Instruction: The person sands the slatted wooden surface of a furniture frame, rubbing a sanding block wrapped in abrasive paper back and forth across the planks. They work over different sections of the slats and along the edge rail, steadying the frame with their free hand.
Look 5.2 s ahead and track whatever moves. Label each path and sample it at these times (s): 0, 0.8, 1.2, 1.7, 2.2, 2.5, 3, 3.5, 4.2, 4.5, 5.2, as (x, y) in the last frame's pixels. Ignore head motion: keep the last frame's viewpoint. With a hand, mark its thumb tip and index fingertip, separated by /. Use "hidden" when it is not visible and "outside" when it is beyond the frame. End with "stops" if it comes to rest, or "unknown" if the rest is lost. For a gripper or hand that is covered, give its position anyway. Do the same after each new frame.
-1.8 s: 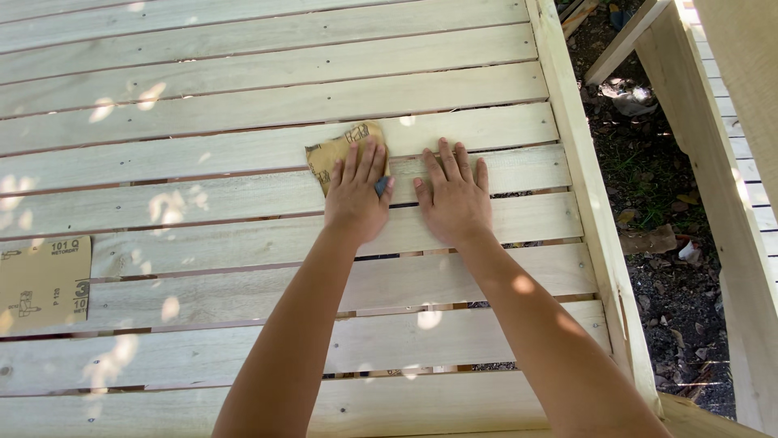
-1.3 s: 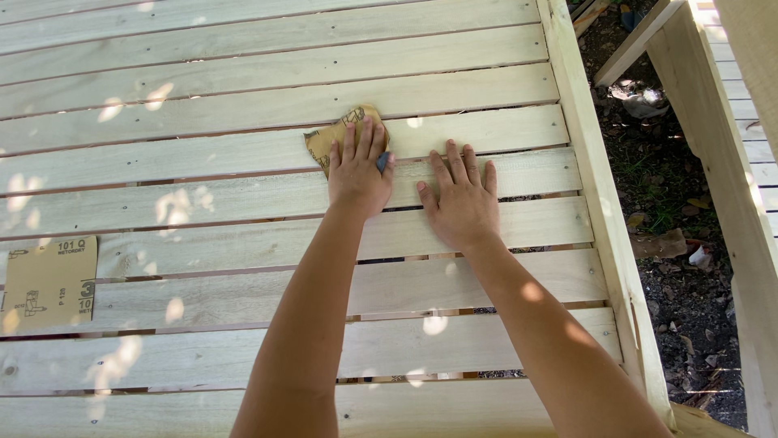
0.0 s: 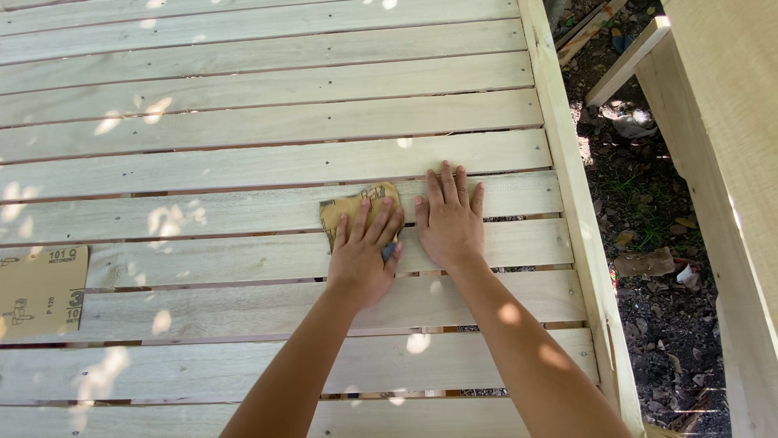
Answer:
sanding block wrapped in tan sandpaper: (362, 219) (369, 191) (379, 215) (378, 162) (386, 210) (385, 164) (389, 179) (398, 248) (398, 255) (395, 158) (400, 168)
left hand: (398, 247)/(398, 211) (407, 215)/(403, 179) (416, 244)/(411, 203) (419, 178)/(409, 145) (424, 236)/(422, 201) (428, 186)/(420, 152) (428, 200)/(425, 165) (435, 285)/(434, 240) (434, 290)/(433, 246) (436, 179)/(431, 146) (440, 190)/(438, 156)
right hand: (418, 198)/(434, 170) (423, 196)/(436, 170) (428, 201)/(441, 169) (443, 214)/(460, 180) (444, 216)/(461, 181) (446, 214)/(460, 180) (445, 216)/(461, 182) (448, 213)/(466, 179) (445, 216)/(458, 179) (451, 218)/(461, 182) (470, 215)/(489, 182)

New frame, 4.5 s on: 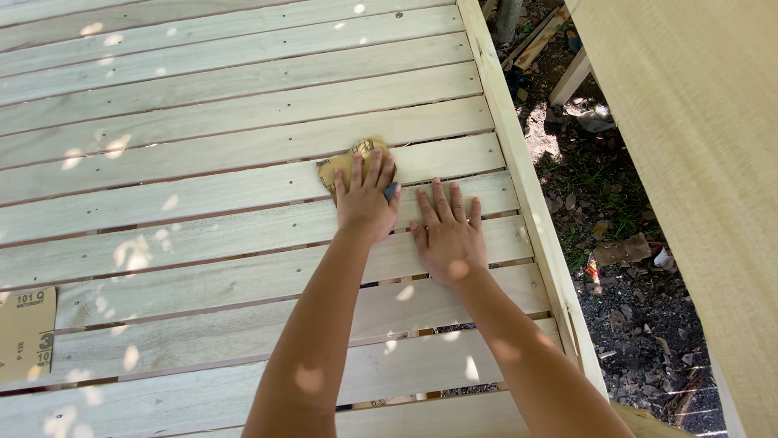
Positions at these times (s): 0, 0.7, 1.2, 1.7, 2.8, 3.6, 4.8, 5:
sanding block wrapped in tan sandpaper: (357, 172) (363, 181) (373, 293) (354, 242) (319, 222) (317, 180) (328, 258) (321, 187)
left hand: (399, 189)/(392, 157) (404, 198)/(399, 166) (413, 327)/(411, 283) (395, 267)/(391, 231) (359, 238)/(354, 205) (361, 195)/(353, 165) (362, 284)/(361, 244) (361, 207)/(346, 172)
right hand: (415, 225)/(423, 189) (433, 220)/(449, 187) (435, 246)/(454, 208) (436, 247)/(453, 208) (417, 260)/(437, 219) (406, 236)/(426, 197) stops

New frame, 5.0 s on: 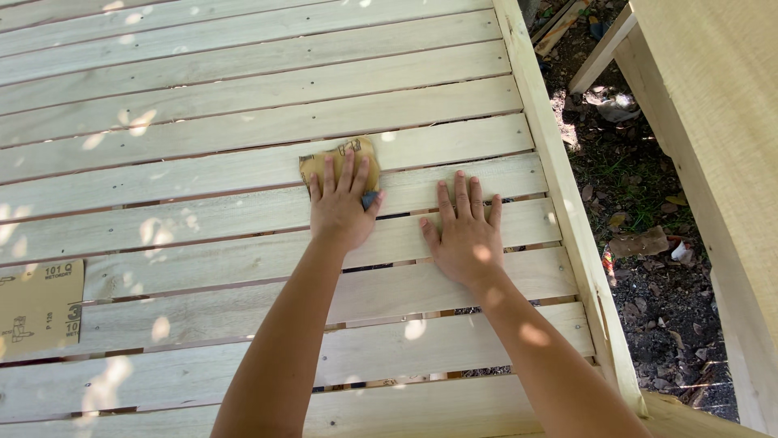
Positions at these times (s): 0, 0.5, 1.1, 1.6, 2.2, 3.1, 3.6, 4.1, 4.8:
sanding block wrapped in tan sandpaper: (340, 172) (349, 260) (345, 207) (332, 157) (337, 213) (336, 186) (341, 238) (325, 129) (326, 152)
left hand: (380, 193)/(365, 158) (384, 291)/(376, 246) (384, 231)/(369, 194) (374, 171)/(357, 138) (375, 233)/(363, 197) (374, 204)/(363, 169) (380, 263)/(367, 223) (367, 136)/(342, 107) (365, 163)/(347, 131)
right hand: (425, 219)/(444, 180) (423, 217)/(442, 179) (423, 215)/(443, 177) (422, 219)/(441, 180) (420, 219)/(440, 180) (421, 221)/(440, 182) (421, 216)/(439, 179) (422, 219)/(438, 181) (412, 212)/(428, 173)

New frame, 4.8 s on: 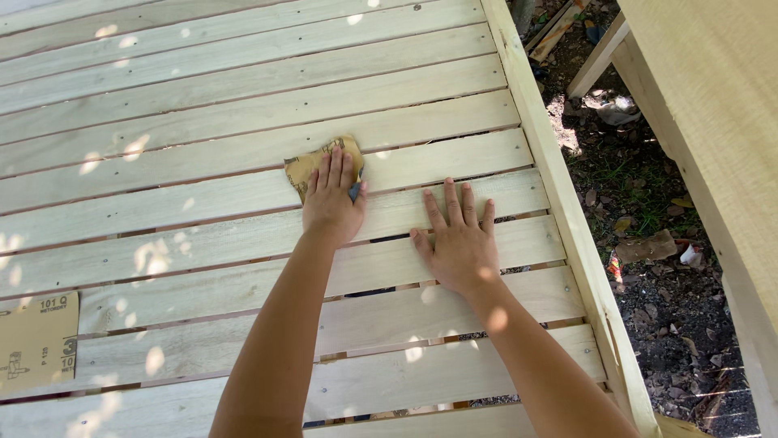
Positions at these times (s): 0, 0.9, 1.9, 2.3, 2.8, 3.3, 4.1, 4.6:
sanding block wrapped in tan sandpaper: (326, 172) (322, 148) (334, 185) (339, 217) (349, 223) (346, 160) (349, 151) (364, 218)
left hand: (366, 180)/(347, 149) (363, 159)/(345, 130) (375, 200)/(359, 168) (377, 235)/(368, 199) (391, 248)/(380, 209) (386, 168)/(374, 136) (393, 159)/(370, 130) (407, 238)/(388, 199)

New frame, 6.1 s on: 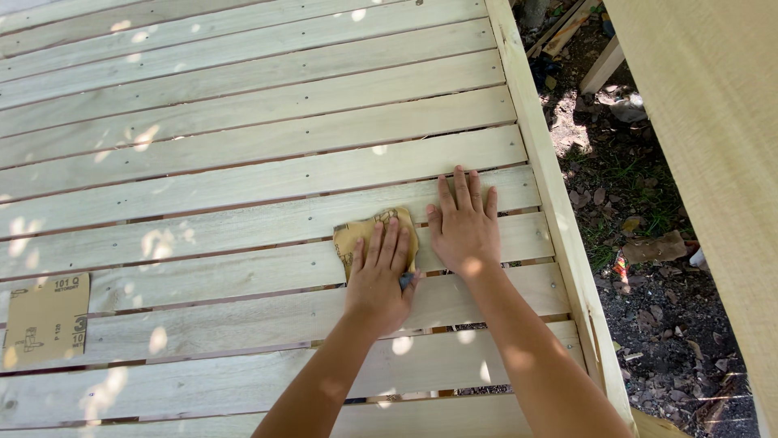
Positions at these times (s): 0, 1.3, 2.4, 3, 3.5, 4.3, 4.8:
sanding block wrapped in tan sandpaper: (376, 246) (384, 183) (372, 218) (382, 238) (367, 138) (395, 144) (430, 206)
left hand: (417, 274)/(402, 228) (427, 204)/(411, 167) (416, 237)/(396, 196) (425, 268)/(409, 221) (413, 142)/(394, 110) (444, 153)/(426, 118) (474, 230)/(463, 184)
right hand: (431, 207)/(445, 175) (440, 199)/(452, 171) (435, 202)/(448, 171) (436, 200)/(449, 169) (439, 203)/(450, 172) (484, 202)/(504, 169) (491, 200)/(506, 169)

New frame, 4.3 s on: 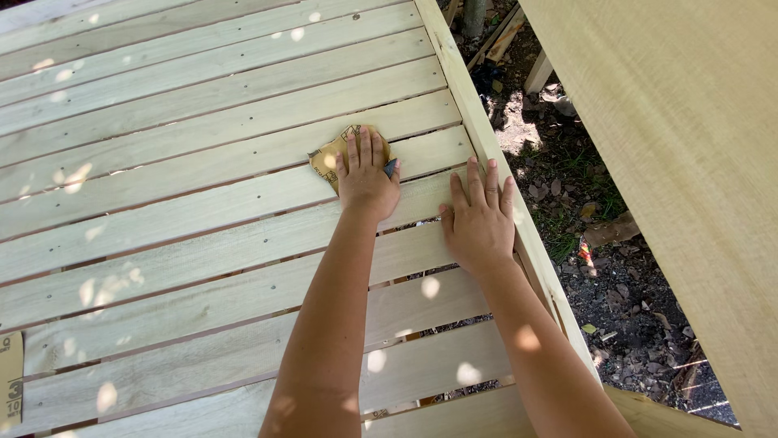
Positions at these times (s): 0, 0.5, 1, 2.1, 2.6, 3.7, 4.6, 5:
sanding block wrapped in tan sandpaper: (350, 158) (392, 215) (404, 234) (423, 171) (381, 280) (354, 160) (312, 155) (322, 268)
left hand: (399, 162)/(377, 130) (436, 233)/(420, 189) (448, 263)/(432, 215) (466, 195)/(458, 151) (421, 312)/(416, 260) (395, 172)/(383, 140) (356, 161)/(345, 134) (363, 291)/(360, 250)
right hand: (443, 205)/(457, 171) (448, 202)/(459, 171) (452, 194)/(465, 160) (454, 200)/(472, 162) (452, 199)/(470, 161) (420, 219)/(444, 178) (421, 211)/(441, 173) (421, 210)/(440, 172)

